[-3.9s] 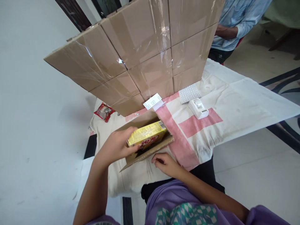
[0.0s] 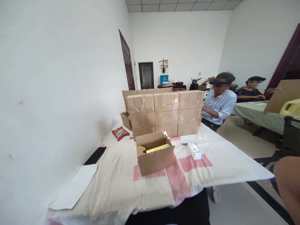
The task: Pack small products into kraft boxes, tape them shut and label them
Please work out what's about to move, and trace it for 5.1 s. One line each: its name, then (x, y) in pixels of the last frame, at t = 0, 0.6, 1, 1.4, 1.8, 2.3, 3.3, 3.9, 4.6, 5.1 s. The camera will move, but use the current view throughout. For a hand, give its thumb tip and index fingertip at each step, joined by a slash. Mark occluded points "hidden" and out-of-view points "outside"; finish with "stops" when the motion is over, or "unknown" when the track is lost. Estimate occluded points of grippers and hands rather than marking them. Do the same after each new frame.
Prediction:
small kraft cardboard box: (155, 154) (155, 154) (154, 149) (154, 148) (155, 148) (148, 151) stops

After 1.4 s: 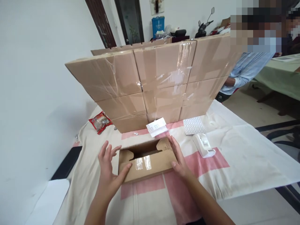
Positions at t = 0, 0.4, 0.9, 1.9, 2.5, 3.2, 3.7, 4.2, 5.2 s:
small kraft cardboard box: (146, 161) (148, 158) (137, 165) stops
left hand: (126, 162)/(113, 145) (155, 172)/(154, 160) (198, 169)/(193, 156) (209, 157)/(205, 138) (212, 159)/(202, 135) (215, 160)/(202, 136) (213, 160)/(202, 136) stops
right hand: (172, 162)/(170, 137) (174, 158)/(165, 147) unknown

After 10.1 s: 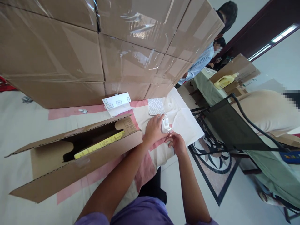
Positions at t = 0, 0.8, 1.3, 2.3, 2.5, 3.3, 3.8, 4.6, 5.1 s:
small kraft cardboard box: (84, 156) (84, 156) (84, 156) (92, 139) (91, 140) (90, 144) (89, 142) (85, 141) (86, 142)
piece of clear tape: hidden hidden hidden (69, 144) (70, 143) (70, 144) (60, 146) (62, 140) (43, 147)
left hand: (168, 133)/(164, 115) (172, 138)/(172, 136) (182, 193)/(173, 189) (81, 136)/(63, 145) (80, 139)/(62, 142) (87, 131)/(69, 134) (62, 151)/(56, 149) (68, 141)/(70, 117) (71, 140)/(70, 119)

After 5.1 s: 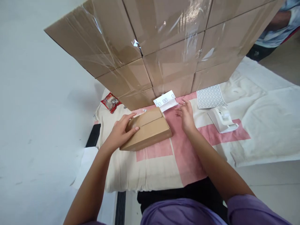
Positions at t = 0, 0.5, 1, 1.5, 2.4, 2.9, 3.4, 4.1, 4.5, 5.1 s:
small kraft cardboard box: (146, 130) (126, 135) stops
partly used white label sheet: (166, 101) (158, 109) (155, 108) (171, 99) (167, 112) (165, 114) (172, 108) (165, 112) stops
piece of clear tape: (129, 129) (123, 132) (116, 135) stops
small white label sticker: hidden hidden hidden hidden hidden hidden hidden (162, 120) (161, 120) (154, 123)
left hand: (137, 127)/(137, 115) (130, 134)/(132, 132) (186, 134)/(190, 134) (175, 121)/(165, 115) (170, 119)/(174, 122) (165, 118)/(162, 120) (161, 117)/(164, 123) (162, 119)/(165, 122) (160, 119)/(165, 122) (125, 148)/(137, 134)
right hand: (180, 105)/(181, 98) (171, 111)/(168, 103) (165, 117)/(159, 112) (180, 101)/(180, 98) (178, 105)/(172, 105) (171, 115)/(171, 113) (178, 107)/(178, 104) (162, 121)/(161, 121) (161, 121)/(161, 122) (157, 123)/(157, 121)

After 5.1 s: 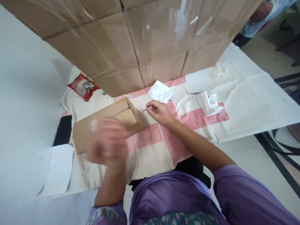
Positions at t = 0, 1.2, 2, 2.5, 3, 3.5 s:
small kraft cardboard box: (109, 124) (119, 125) (118, 124) (119, 124) (120, 124) (122, 124)
small white label sticker: (143, 110) (140, 114) (142, 115) (141, 114) (143, 116) (143, 117)
left hand: (108, 143)/(124, 122) (109, 116)/(106, 108) (110, 115)/(107, 109) (111, 114)/(108, 109) (111, 113)/(109, 110) (112, 113)/(110, 109)
right hand: (147, 109)/(146, 108) (144, 115)/(138, 116) (144, 117)/(139, 114) (143, 117)/(138, 114) (147, 114)/(143, 109) (148, 112)/(147, 110)

